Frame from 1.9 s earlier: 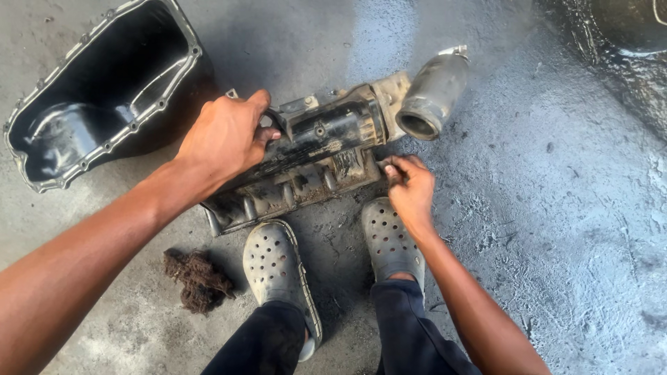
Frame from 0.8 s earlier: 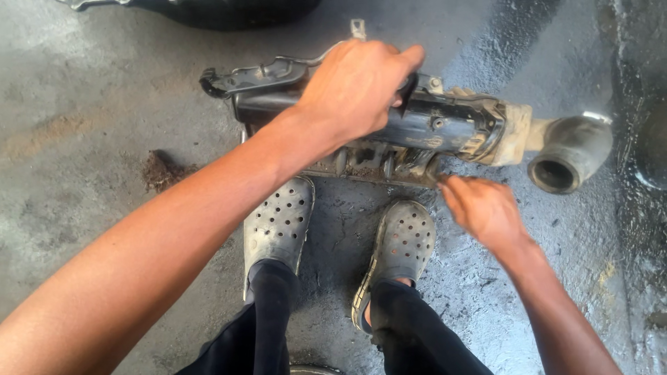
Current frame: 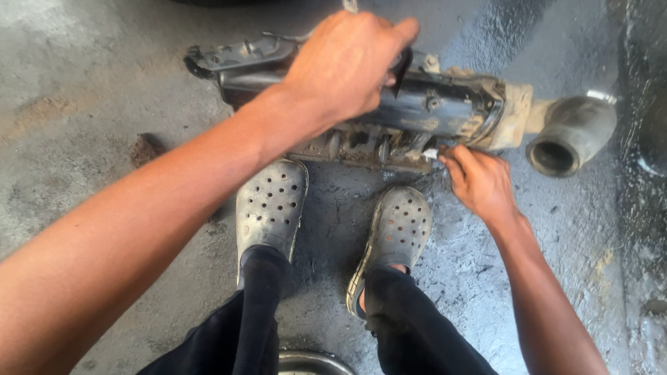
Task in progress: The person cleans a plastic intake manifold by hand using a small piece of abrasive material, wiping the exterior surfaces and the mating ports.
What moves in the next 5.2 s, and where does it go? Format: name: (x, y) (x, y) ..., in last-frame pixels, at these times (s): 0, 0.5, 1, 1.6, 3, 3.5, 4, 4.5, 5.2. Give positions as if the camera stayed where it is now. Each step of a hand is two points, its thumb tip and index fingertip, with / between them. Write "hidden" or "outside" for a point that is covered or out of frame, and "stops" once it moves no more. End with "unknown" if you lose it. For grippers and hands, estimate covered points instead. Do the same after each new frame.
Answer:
small flat metal scraper blade: (437, 155) (445, 151) (441, 168) hidden (436, 163) (437, 154) (440, 167) (447, 159) (447, 157)
left hand: (381, 73)/(388, 48) (390, 74)/(394, 42) (390, 72)/(393, 45) (381, 71)/(391, 34) (373, 69)/(386, 42) (378, 77)/(388, 39) (386, 72)/(388, 45) (390, 72)/(387, 39) (382, 68)/(381, 44)
right hand: (445, 160)/(448, 158) (453, 155)/(452, 150) (451, 163)/(445, 158) (457, 167)/(448, 152) (446, 161)/(439, 157) stops

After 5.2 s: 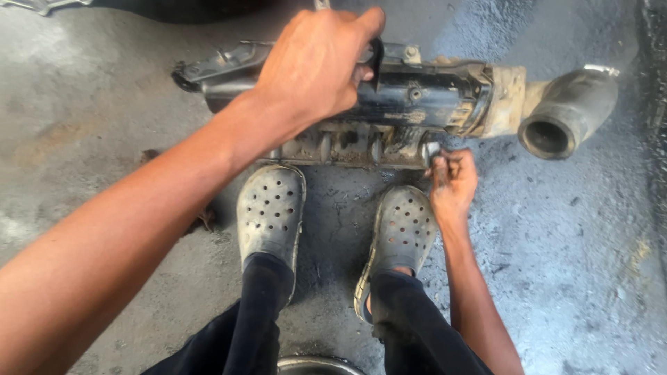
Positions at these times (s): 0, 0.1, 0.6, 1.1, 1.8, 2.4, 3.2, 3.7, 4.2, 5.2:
black plastic intake manifold with hose: (365, 104) (366, 105) (360, 103) (361, 103) (367, 98) (374, 110) (375, 14) (344, 47) (394, 123) (371, 132)
small flat metal scraper blade: (441, 154) (440, 147) (435, 148) (427, 154) (496, 180) (528, 205) (567, 215) (553, 215) (483, 204) hidden
left hand: (360, 71)/(356, 48) (364, 72)/(361, 46) (360, 68)/(355, 42) (364, 69)/(357, 41) (379, 106)/(406, 100) (350, 179)/(356, 173) (362, 104)/(360, 95) (369, 73)/(386, 58) (395, 106)/(393, 81) (398, 99)/(384, 69)
right hand: (437, 161)/(440, 163) (438, 154)/(440, 157) (444, 149)/(444, 145) (440, 165)/(436, 152) (532, 166)/(518, 160) (546, 204)/(546, 196) (582, 222)/(592, 210) (565, 218)/(572, 209) (475, 202)/(478, 194) (419, 178)/(399, 165)

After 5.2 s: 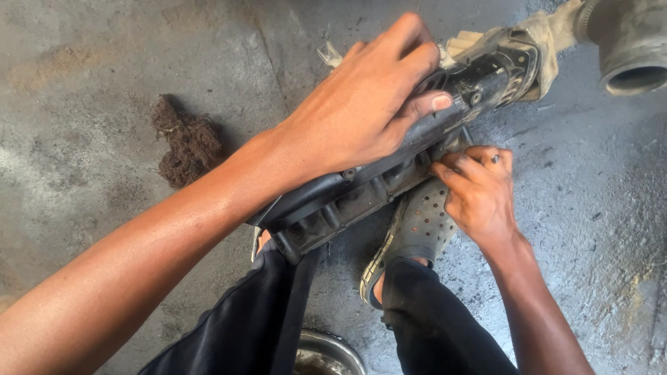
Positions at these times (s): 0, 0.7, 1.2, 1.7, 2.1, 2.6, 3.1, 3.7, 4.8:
black plastic intake manifold with hose: (412, 141) (415, 134) (414, 140) (409, 139) (414, 136) (422, 136) (415, 130) (410, 133) (417, 123)
left hand: (445, 105)/(431, 70) (449, 99)/(421, 74) (452, 106)/(432, 77) (451, 107)/(432, 75) (451, 109)/(435, 77) (460, 129)/(447, 96) (488, 132)/(478, 90) (487, 146)/(488, 105) (473, 82)/(446, 55)
right hand: (454, 178)/(433, 163) (469, 176)/(447, 160) (456, 180)/(435, 164) (450, 179)/(426, 165) (426, 193)/(414, 170) (425, 179)/(429, 177) (417, 190)/(419, 184) (398, 187)/(394, 177) (420, 183)/(426, 179)

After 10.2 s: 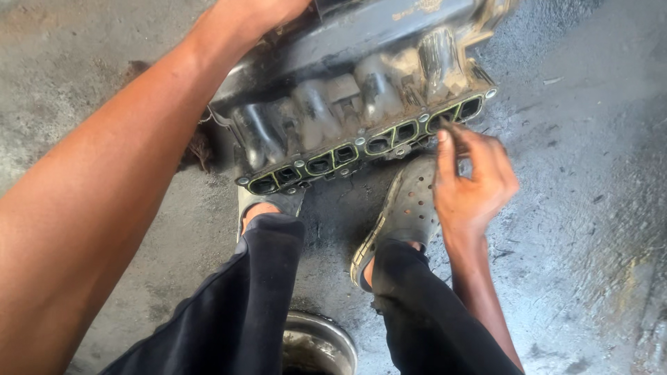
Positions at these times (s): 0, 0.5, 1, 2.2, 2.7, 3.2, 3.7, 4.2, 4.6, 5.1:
small flat metal scraper blade: (452, 131) (468, 126) (481, 116) (465, 121) hidden hidden hidden hidden hidden hidden
right hand: (443, 133)/(452, 125) (460, 122)/(466, 114) (482, 126)/(467, 114) (468, 130)/(450, 116) (453, 128)/(447, 116) (456, 129)/(450, 122) (450, 140)/(443, 127) (451, 146)/(441, 128) (461, 138)/(452, 120) (498, 129)/(489, 113)

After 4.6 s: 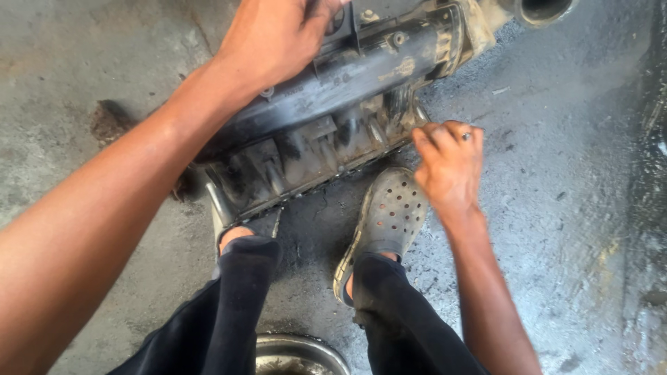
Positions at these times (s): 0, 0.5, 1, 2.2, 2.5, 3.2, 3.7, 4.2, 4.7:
small flat metal scraper blade: hidden hidden (440, 130) hidden hidden hidden (459, 164) (423, 161) (418, 154)
right hand: (433, 145)/(423, 129) (466, 135)/(457, 121) (445, 135)/(446, 127) (433, 145)/(435, 133) (445, 134)/(429, 123) (442, 119)/(423, 109) (453, 166)/(458, 146) (424, 159)/(425, 150) (418, 159)/(421, 148)

